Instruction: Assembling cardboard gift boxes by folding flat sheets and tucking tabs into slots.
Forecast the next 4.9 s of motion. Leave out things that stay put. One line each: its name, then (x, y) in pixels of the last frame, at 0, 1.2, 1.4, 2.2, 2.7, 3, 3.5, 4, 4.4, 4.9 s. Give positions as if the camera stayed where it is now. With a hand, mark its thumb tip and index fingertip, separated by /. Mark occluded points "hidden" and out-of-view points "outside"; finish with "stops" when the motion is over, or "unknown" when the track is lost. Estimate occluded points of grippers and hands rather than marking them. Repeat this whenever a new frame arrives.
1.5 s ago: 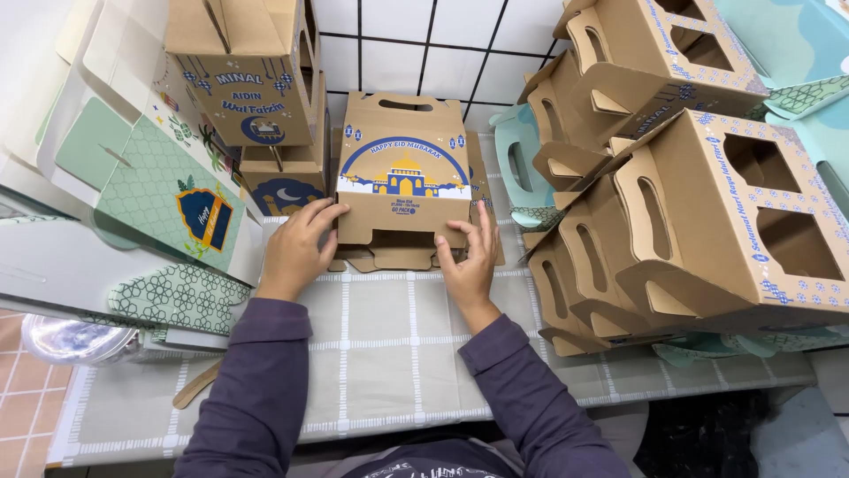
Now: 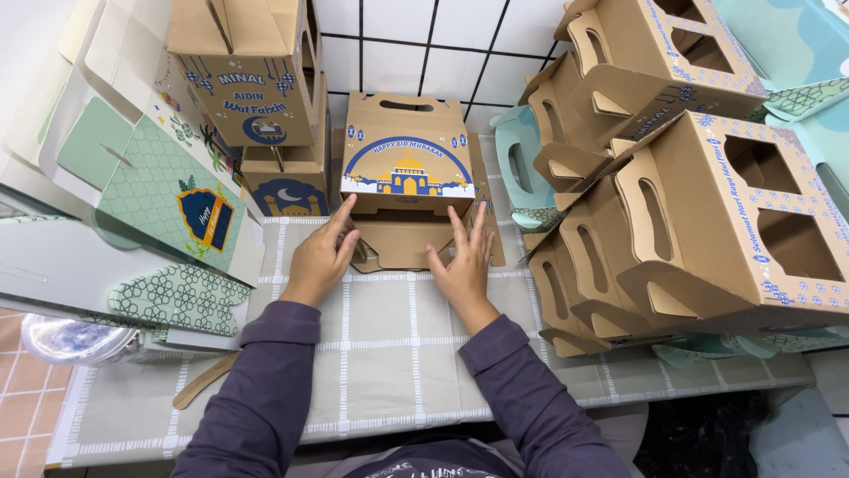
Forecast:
left hand: (356, 231)/(353, 195) (370, 244)/(348, 195) (378, 248)/(347, 192) (372, 251)/(363, 206) (383, 261)/(370, 209) (388, 260)/(367, 203) stops
right hand: (429, 248)/(448, 206) (461, 234)/(484, 203) (478, 246)/(478, 207) (454, 236)/(456, 224) (432, 246)/(448, 209) (426, 247)/(447, 204) (430, 243)/(449, 204) (434, 240)/(449, 205) (435, 242)/(450, 206) (435, 240)/(456, 207)

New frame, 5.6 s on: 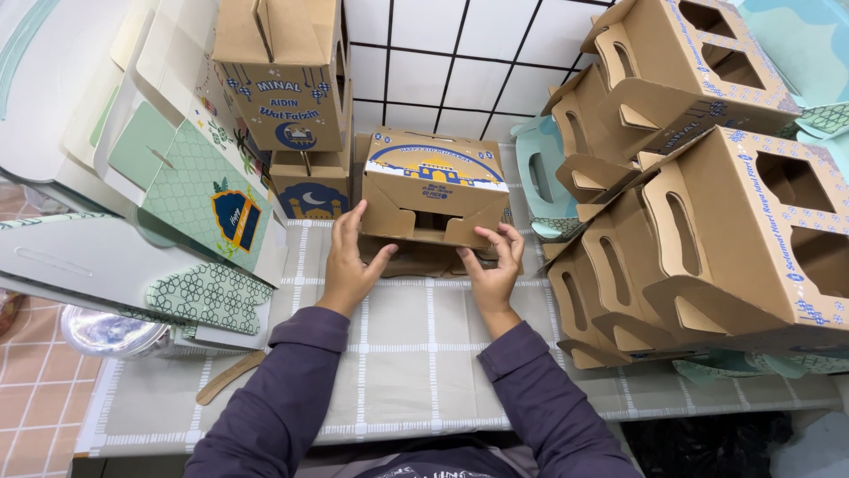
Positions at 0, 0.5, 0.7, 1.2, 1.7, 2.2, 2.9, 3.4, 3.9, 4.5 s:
brown gift box with mosque print: (432, 189) (434, 188) (438, 192) (436, 195) (438, 195) (444, 178) (445, 199) (443, 206) stops
left hand: (392, 246)/(362, 202) (385, 240)/(360, 202) (393, 243)/(364, 206) (408, 227)/(357, 184) (410, 229)/(363, 183) (389, 240)/(374, 208) (411, 251)/(368, 200) (404, 252)/(364, 204) (395, 242)/(356, 193) (393, 193)/(391, 178)
right hand: (459, 247)/(479, 230) (459, 238)/(503, 214) (457, 236)/(504, 216) (455, 226)/(506, 208) (452, 228)/(507, 206) (491, 233)/(513, 214) (476, 237)/(514, 213) (493, 237)/(511, 217) (499, 236)/(518, 214) (523, 193)/(519, 176)

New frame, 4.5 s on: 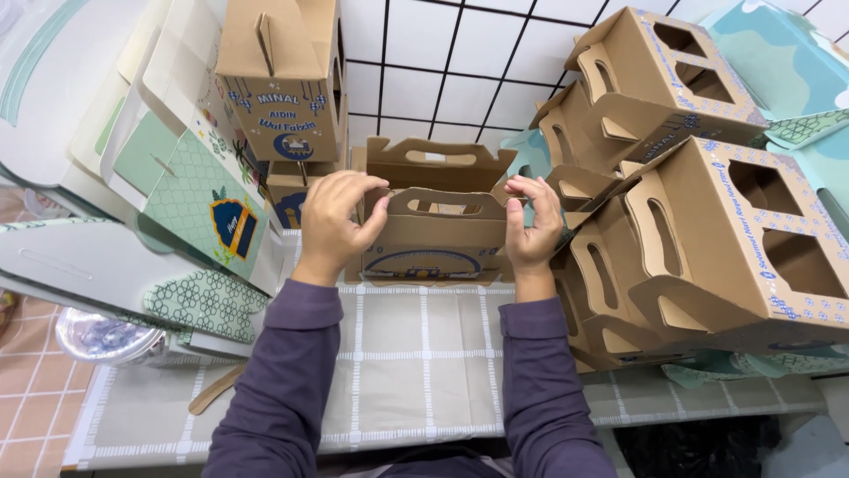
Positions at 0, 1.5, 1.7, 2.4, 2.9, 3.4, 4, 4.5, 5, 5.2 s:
left hand: (388, 199)/(387, 185) (384, 200)/(381, 193) (383, 199)/(381, 193) (386, 182)/(373, 132) (380, 186)/(378, 152) (377, 184)/(379, 174) (375, 194)/(380, 182) (376, 167)/(377, 136) (360, 191)/(360, 137) (369, 195)/(371, 143)
right hand: (513, 200)/(509, 184) (477, 202)/(482, 196) (475, 201)/(479, 197) (462, 184)/(486, 144) (459, 187)/(467, 152) (468, 178)/(464, 168) (468, 187)/(465, 186) (471, 191)/(466, 190) stops

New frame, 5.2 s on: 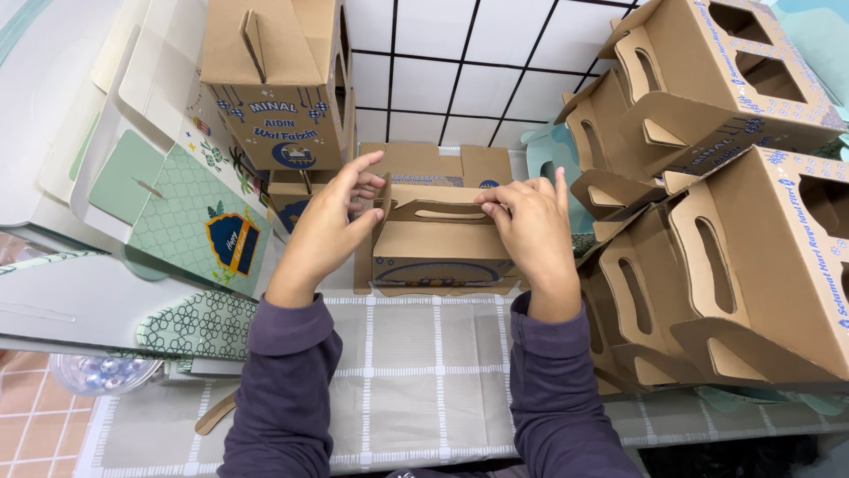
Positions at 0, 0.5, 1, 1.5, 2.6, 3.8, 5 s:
brown gift box with mosque print: (440, 236) (438, 237) (442, 237) (428, 238) (426, 237) (421, 237) (458, 264)
left hand: (376, 213)/(377, 155) (400, 223)/(404, 167) (387, 206)/(396, 183) (364, 187)/(375, 158) (448, 269)/(453, 201) (458, 272)/(456, 205) (399, 275)/(404, 274)
right hand: (484, 206)/(479, 206) (482, 208)/(479, 209) (484, 205)/(480, 203) (541, 212)/(528, 177) (517, 235)/(509, 190) (498, 221)/(484, 212) (520, 201)/(511, 196)

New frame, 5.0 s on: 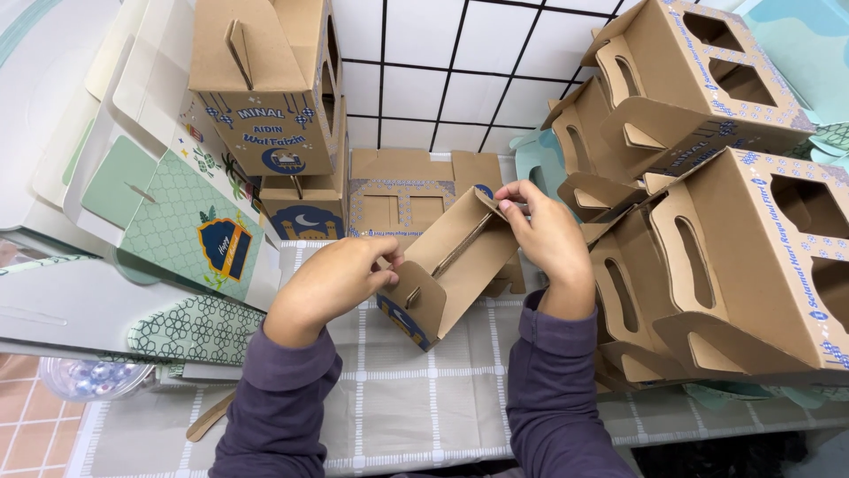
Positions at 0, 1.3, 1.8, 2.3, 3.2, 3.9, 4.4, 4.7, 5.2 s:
brown gift box with mosque print: (447, 266) (424, 230) (403, 268) (405, 264) (314, 291) (287, 288) stops
brown gift box with two windows: (422, 207) (422, 207) (422, 207) (422, 207) (422, 207) (422, 207) (422, 207) (422, 207) (440, 232)
left hand: (388, 277)/(394, 276) (361, 244)/(367, 237) (347, 278)/(353, 274) (349, 268)/(355, 266) (340, 448)/(372, 380) (429, 328)/(431, 257) (477, 351)/(488, 286) (510, 299)/(498, 234) (465, 281)/(450, 242)
right hand: (507, 203)/(498, 199) (482, 196)/(483, 172) (454, 211)/(451, 184) (453, 216)/(456, 187) (371, 288)/(356, 223) (353, 267)/(349, 214) (411, 220)/(424, 201) (439, 210)/(450, 192) (469, 199)/(468, 186)

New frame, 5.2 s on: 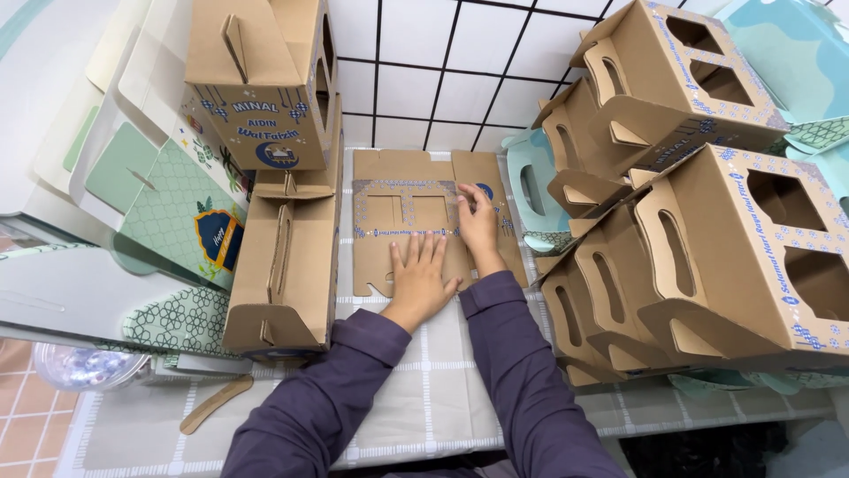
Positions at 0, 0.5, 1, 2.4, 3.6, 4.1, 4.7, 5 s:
brown gift box with two windows: (434, 220) (431, 218) (426, 222) (437, 190) (426, 181) (451, 184) (464, 183) (462, 192)
left hand: (458, 278)/(443, 240) (452, 276)/(435, 234) (462, 298)/(450, 247) (440, 250)/(438, 192) (393, 228)/(377, 187) (423, 237)/(366, 194) (454, 255)/(421, 183) (434, 246)/(410, 175)
right hand: (462, 197)/(461, 185) (463, 213)/(484, 193) (455, 218)/(474, 199) (566, 168)/(540, 135) (436, 264)/(452, 182) (451, 246)/(474, 179) (487, 205)/(505, 163) (503, 235)/(494, 187)

